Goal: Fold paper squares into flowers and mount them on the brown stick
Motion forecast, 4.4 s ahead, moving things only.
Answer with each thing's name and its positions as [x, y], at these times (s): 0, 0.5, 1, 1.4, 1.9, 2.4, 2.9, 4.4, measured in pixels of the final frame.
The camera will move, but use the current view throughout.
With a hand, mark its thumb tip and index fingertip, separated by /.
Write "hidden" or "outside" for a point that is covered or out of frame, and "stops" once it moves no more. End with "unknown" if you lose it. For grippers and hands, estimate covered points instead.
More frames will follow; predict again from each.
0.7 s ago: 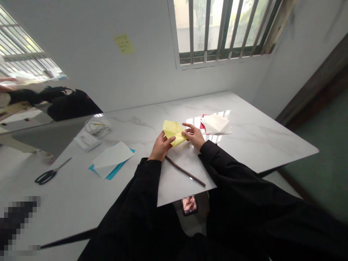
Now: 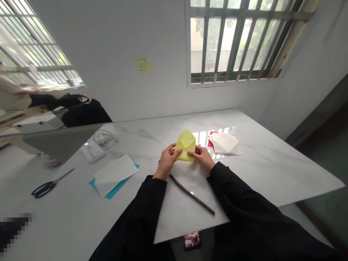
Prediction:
yellow folded paper: [185, 146] [189, 144] [189, 145] [188, 150] [190, 154] [191, 154] [186, 153] [186, 143]
left hand: [184, 148]/[181, 144] [187, 146]/[187, 145] [185, 144]/[190, 147] [187, 147]/[187, 150] [191, 155]/[190, 154] [188, 152]/[185, 144] [182, 147]/[178, 142] [180, 145]/[178, 137]
right hand: [187, 153]/[187, 150] [188, 150]/[188, 149] [187, 150]/[189, 153] [189, 146]/[191, 150] [194, 141]/[194, 141] [192, 145]/[194, 148] [193, 148]/[187, 149] [192, 149]/[186, 145]

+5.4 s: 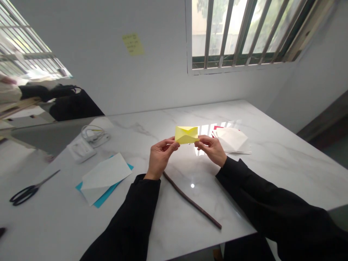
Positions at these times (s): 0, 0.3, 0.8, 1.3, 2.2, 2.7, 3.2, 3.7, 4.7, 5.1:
yellow folded paper: [186, 135] [188, 133] [186, 137] [181, 147] [181, 149] [187, 154] [189, 153] [190, 157] [193, 164] [193, 164]
left hand: [180, 142]/[178, 144] [183, 145]/[177, 144] [183, 146]/[176, 137] [177, 140]/[176, 139] [167, 136]/[178, 140] [180, 144]/[186, 140] [186, 150]/[189, 147] [190, 154]/[189, 147] [187, 150]/[193, 149] [190, 154]/[195, 152]
right hand: [195, 143]/[193, 145] [194, 143]/[193, 144] [191, 147]/[192, 145] [194, 154]/[189, 151] [195, 156]/[184, 150] [190, 149]/[193, 142] [192, 150]/[191, 142] [189, 153]/[187, 145] [196, 143]/[194, 143] [196, 141]/[197, 145]

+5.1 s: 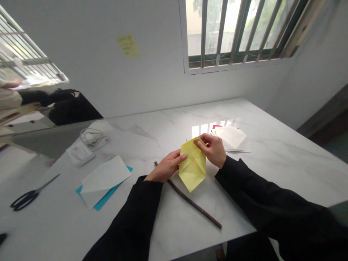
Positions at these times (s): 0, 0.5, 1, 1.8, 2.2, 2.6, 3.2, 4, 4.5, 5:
yellow folded paper: [192, 164] [192, 163] [197, 161] [195, 166] [194, 163] [190, 158] [187, 159] [185, 161] stops
left hand: [189, 154]/[194, 152] [185, 148]/[192, 147] [187, 151]/[192, 149] [184, 147]/[183, 148] [183, 147]/[181, 147] [179, 145]/[174, 144] [181, 144]/[181, 142] [172, 140]/[180, 142] [186, 147]/[186, 144] [187, 149]/[185, 147]
right hand: [195, 141]/[196, 144] [194, 141]/[198, 146] [197, 137]/[202, 143] [195, 145]/[189, 148] [192, 146]/[187, 142] [197, 135]/[189, 138] [187, 153]/[184, 149] [187, 154]/[182, 149] [186, 155]/[184, 149] [191, 141]/[191, 143]

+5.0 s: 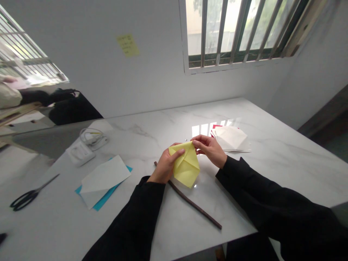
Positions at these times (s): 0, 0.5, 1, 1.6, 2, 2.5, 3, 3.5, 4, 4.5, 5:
yellow folded paper: [185, 163] [186, 165] [185, 166] [185, 165] [187, 159] [182, 168] [171, 160] [172, 158] [172, 156] [175, 156] [180, 155]
left hand: [187, 149]/[185, 147] [186, 146]/[185, 145] [186, 148]/[183, 145] [185, 145]/[182, 140] [184, 154]/[185, 149] [185, 159]/[183, 154] [170, 150]/[169, 149] [171, 150]/[168, 150] [173, 152]/[170, 149] [178, 154]/[173, 151] [181, 156]/[177, 151]
right hand: [191, 141]/[191, 143] [191, 142]/[193, 145] [186, 156]/[188, 153] [185, 152]/[186, 153] [189, 149]/[190, 149] [183, 157]/[185, 156] [186, 167]/[179, 153] [183, 166]/[181, 165] [184, 163]/[184, 162] [183, 159]/[188, 156] [187, 152]/[190, 143]

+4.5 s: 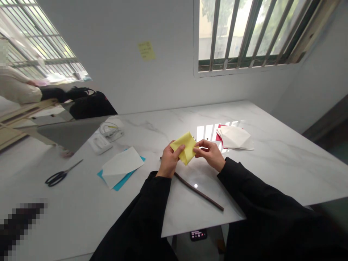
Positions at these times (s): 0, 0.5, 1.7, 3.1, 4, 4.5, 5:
yellow folded paper: [184, 148] [189, 148] [191, 152] [189, 156] [190, 157] [189, 153] [189, 154]
left hand: [188, 146]/[183, 144] [190, 148]/[185, 145] [194, 152]/[192, 148] [192, 157]/[191, 156] [193, 158]/[191, 156] [192, 154]/[190, 150] [193, 154]/[190, 149]
right hand: [192, 150]/[196, 149] [195, 145]/[198, 138] [198, 141]/[196, 140] [197, 151]/[202, 152] [197, 158]/[204, 155] [198, 147]/[198, 144] [197, 146]/[197, 144]

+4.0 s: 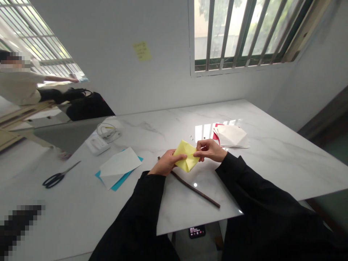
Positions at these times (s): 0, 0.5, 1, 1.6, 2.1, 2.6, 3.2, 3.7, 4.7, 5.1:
yellow folded paper: [186, 156] [185, 152] [185, 153] [187, 153] [188, 152] [186, 151] [179, 147] stops
left hand: [189, 157]/[188, 156] [189, 153]/[187, 149] [189, 153]/[187, 148] [187, 146]/[188, 147] [189, 147]/[187, 148] [189, 149]/[187, 150] [182, 144]/[180, 145] [182, 144]/[180, 144] [177, 141]/[178, 141] [185, 145]/[184, 145]
right hand: [193, 157]/[200, 154] [194, 146]/[195, 143] [194, 145]/[194, 143] [194, 145]/[196, 144] [193, 152]/[193, 147] [190, 149]/[191, 148] [190, 149]/[191, 154] [188, 149]/[186, 150] [190, 146]/[191, 153] [189, 149]/[193, 154]

